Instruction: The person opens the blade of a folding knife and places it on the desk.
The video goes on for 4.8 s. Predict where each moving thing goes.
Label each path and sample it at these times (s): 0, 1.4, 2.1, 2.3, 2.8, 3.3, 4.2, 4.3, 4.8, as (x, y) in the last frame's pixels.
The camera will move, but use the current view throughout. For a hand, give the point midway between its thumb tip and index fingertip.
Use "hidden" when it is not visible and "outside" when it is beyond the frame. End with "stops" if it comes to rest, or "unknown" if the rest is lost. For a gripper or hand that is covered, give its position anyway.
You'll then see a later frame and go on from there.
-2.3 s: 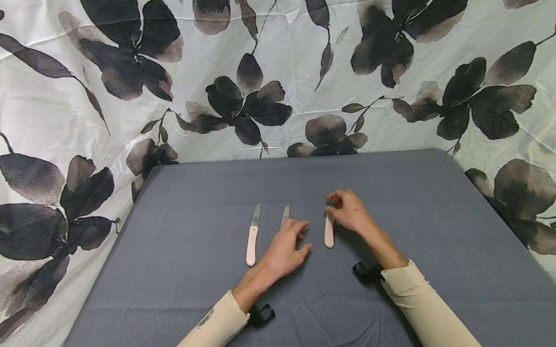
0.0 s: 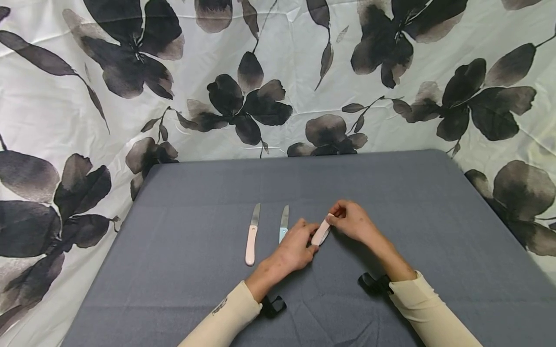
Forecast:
pink folding knife: (322, 230) (322, 209) (321, 214) (321, 216) (320, 214) (319, 210) (316, 217) stops
left hand: (326, 237) (327, 212) (326, 212) (326, 214) (324, 214) (324, 210) (321, 218) stops
right hand: (335, 216) (330, 202) (331, 206) (331, 208) (333, 208) (334, 206) (335, 218) (336, 217) (336, 213)

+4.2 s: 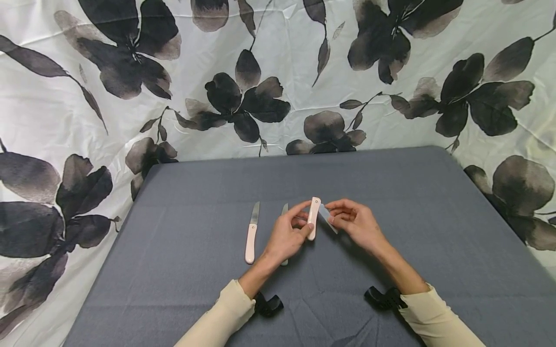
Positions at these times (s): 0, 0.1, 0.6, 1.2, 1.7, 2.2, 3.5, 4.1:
pink folding knife: (314, 214) (315, 214) (313, 211) (312, 210) (313, 214) (314, 216) (320, 219) (320, 225)
left hand: (320, 214) (320, 215) (318, 212) (317, 212) (317, 216) (318, 219) (322, 222) (323, 229)

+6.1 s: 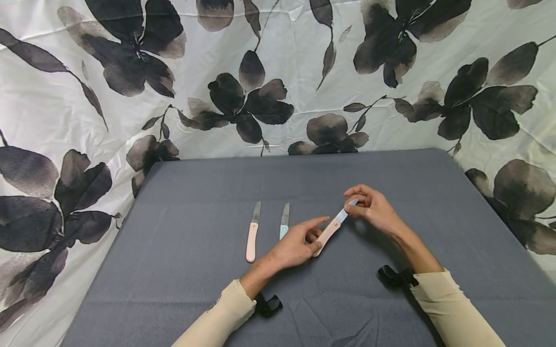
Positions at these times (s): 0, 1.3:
left hand: (333, 232) (339, 247)

